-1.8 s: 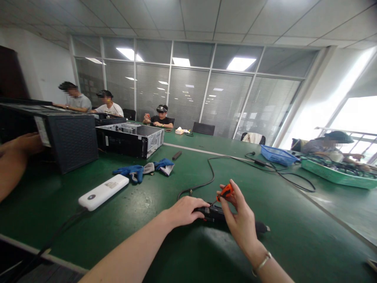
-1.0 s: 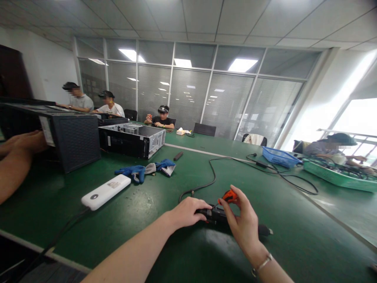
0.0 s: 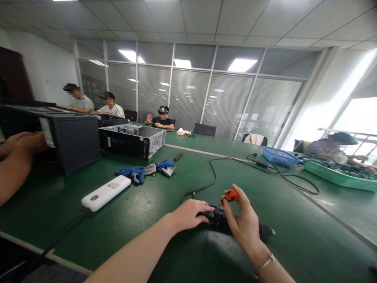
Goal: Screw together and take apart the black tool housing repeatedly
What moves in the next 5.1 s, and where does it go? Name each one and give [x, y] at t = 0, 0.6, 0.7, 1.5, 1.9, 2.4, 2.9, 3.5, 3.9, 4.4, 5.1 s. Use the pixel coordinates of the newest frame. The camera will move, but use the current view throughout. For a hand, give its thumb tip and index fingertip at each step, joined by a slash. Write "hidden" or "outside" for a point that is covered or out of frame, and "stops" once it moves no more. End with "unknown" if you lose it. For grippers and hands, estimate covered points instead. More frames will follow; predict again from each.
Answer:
orange and black screwdriver: [229, 197] [231, 195] [231, 195] [229, 194] [230, 195] [229, 196] [225, 201] [216, 202] stops
black corded electric driver body: [229, 221] [228, 219] [228, 220] [227, 219] [227, 219] [228, 218] [236, 224] [245, 225] stops
black housing cover: [222, 213] [222, 212] [222, 212] [221, 212] [221, 212] [222, 212] [232, 218] [224, 215] stops
left hand: [210, 223]/[217, 211] [208, 220]/[213, 208] [208, 221]/[213, 208] [205, 220]/[212, 207] [201, 218]/[210, 205] [198, 213]/[202, 209] [204, 215]/[208, 214] [204, 214]/[208, 215] stops
right hand: [226, 202]/[233, 186] [229, 200]/[237, 181] [228, 199]/[235, 182] [227, 200]/[235, 182] [227, 201]/[234, 184] [228, 202]/[236, 184] [223, 209]/[232, 193] [214, 208]/[215, 193] [214, 208]/[213, 193] [213, 209]/[213, 193] [214, 211]/[214, 193]

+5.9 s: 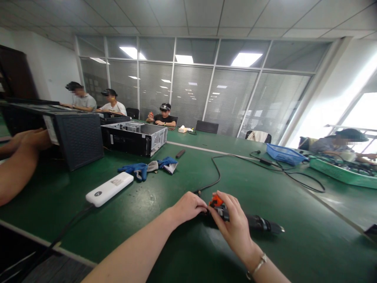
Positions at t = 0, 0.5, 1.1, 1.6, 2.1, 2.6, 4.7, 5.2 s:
orange and black screwdriver: [217, 201] [217, 200] [217, 200] [217, 199] [216, 199] [206, 218] [212, 227] [214, 225]
black corded electric driver body: [247, 222] [250, 223] [248, 222] [249, 222] [247, 221] [243, 221] hidden [317, 216]
black housing cover: [224, 212] [227, 214] [226, 214] [228, 214] [223, 212] [234, 214] hidden [315, 209]
left hand: [207, 211]/[210, 214] [207, 211]/[211, 213] [207, 211]/[211, 214] [207, 211]/[212, 213] [207, 211]/[211, 214] [206, 211]/[210, 213] [211, 221]/[209, 222] [211, 219]/[208, 222]
right hand: [216, 208]/[216, 194] [219, 207]/[218, 193] [218, 208]/[218, 194] [219, 208]/[219, 193] [217, 209]/[217, 193] [213, 230]/[207, 212] unknown

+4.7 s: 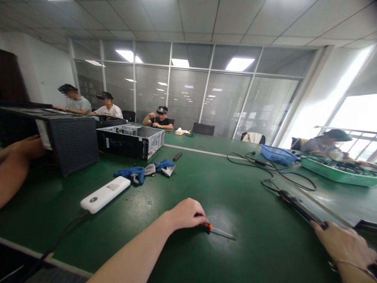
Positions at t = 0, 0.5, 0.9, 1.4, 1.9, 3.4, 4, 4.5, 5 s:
orange and black screwdriver: [210, 229] [213, 227] [212, 226] [214, 231] [210, 244] [210, 236] stops
black corded electric driver body: hidden [309, 214] [313, 216] [323, 228] [323, 228] [309, 218] [222, 196] [216, 200] [217, 203]
black housing cover: hidden [307, 208] [307, 205] [277, 204] [243, 197] [213, 217] [214, 218] [214, 219] [208, 199]
left hand: [209, 223]/[207, 224] [209, 222]/[206, 224] [209, 221]/[206, 224] [210, 227]/[207, 227] [214, 244]/[209, 231] [199, 224]/[200, 211] [200, 226]/[201, 212] [200, 226]/[201, 214] [195, 202]/[200, 191]

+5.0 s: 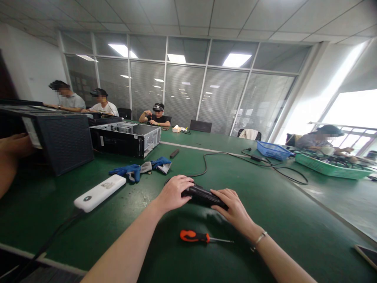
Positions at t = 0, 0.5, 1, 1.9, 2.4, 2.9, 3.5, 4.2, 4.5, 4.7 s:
black corded electric driver body: [211, 199] [204, 196] [211, 198] [218, 199] stops
black housing cover: [203, 195] [197, 191] [206, 194] [210, 194] stops
left hand: [191, 198]/[196, 188] [182, 199]/[187, 185] [190, 202]/[196, 186] [193, 199]/[198, 187] [193, 199]/[197, 187] [191, 199]/[197, 184] [187, 197]/[194, 185] [189, 195]/[195, 183] stops
right hand: [214, 206]/[211, 191] [207, 199]/[203, 190] [217, 201]/[211, 193] [222, 201]/[216, 192] stops

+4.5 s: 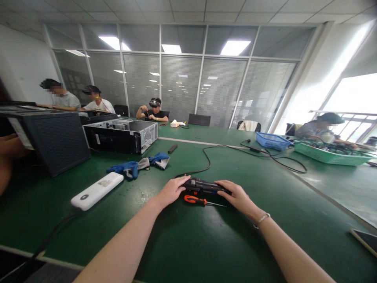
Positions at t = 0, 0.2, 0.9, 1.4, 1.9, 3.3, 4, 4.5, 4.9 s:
orange and black screwdriver: [201, 202] [201, 202] [201, 202] [201, 202] [201, 202] [197, 202] [218, 187] [213, 189] [213, 192]
black corded electric driver body: [213, 192] [212, 191] [213, 190] [214, 192] [215, 192] [217, 193] [212, 197] [217, 200] [219, 201]
black housing cover: [206, 186] [206, 185] [207, 184] [209, 188] [209, 188] [206, 188] [206, 191] [205, 194] [206, 196]
left hand: [185, 188]/[192, 177] [184, 188]/[192, 177] [186, 187]/[192, 176] [187, 190]/[194, 180] [188, 191]/[194, 181] [192, 196]/[196, 184] [196, 200]/[201, 185] [198, 205]/[203, 189] [198, 205]/[203, 188]
right hand: [219, 192]/[214, 184] [219, 192]/[214, 183] [221, 190]/[216, 182] [221, 194]/[216, 186] [223, 193]/[218, 187] [201, 208]/[197, 203] [217, 192]/[225, 177] [213, 197]/[216, 179] [213, 198]/[214, 182]

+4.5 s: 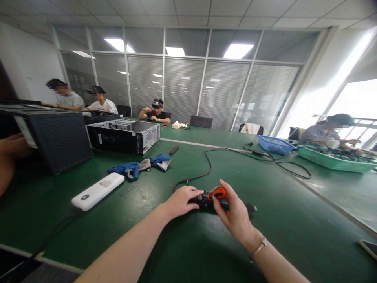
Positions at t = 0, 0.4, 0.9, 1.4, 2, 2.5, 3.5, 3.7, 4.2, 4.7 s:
orange and black screwdriver: [217, 193] [217, 196] [213, 195] [213, 195] [215, 196] [216, 194] [215, 193] [229, 191] [222, 185] [217, 176]
black housing cover: [208, 198] [209, 200] [207, 200] [207, 200] [208, 200] [210, 201] [209, 200] [217, 201] [216, 202] [215, 203]
left hand: [200, 209]/[205, 192] [200, 209]/[205, 192] [201, 203]/[206, 193] [200, 204]/[206, 193] [200, 204]/[206, 193] [200, 205]/[206, 194] [201, 206]/[206, 198] [204, 210]/[209, 200] stops
right hand: [216, 201]/[220, 183] [217, 203]/[217, 186] [215, 203]/[214, 187] [217, 202]/[216, 188] [216, 202]/[217, 187] [219, 202]/[218, 186] [216, 202]/[219, 184] [228, 198]/[241, 180] [220, 190]/[227, 172] [213, 178]/[219, 162]

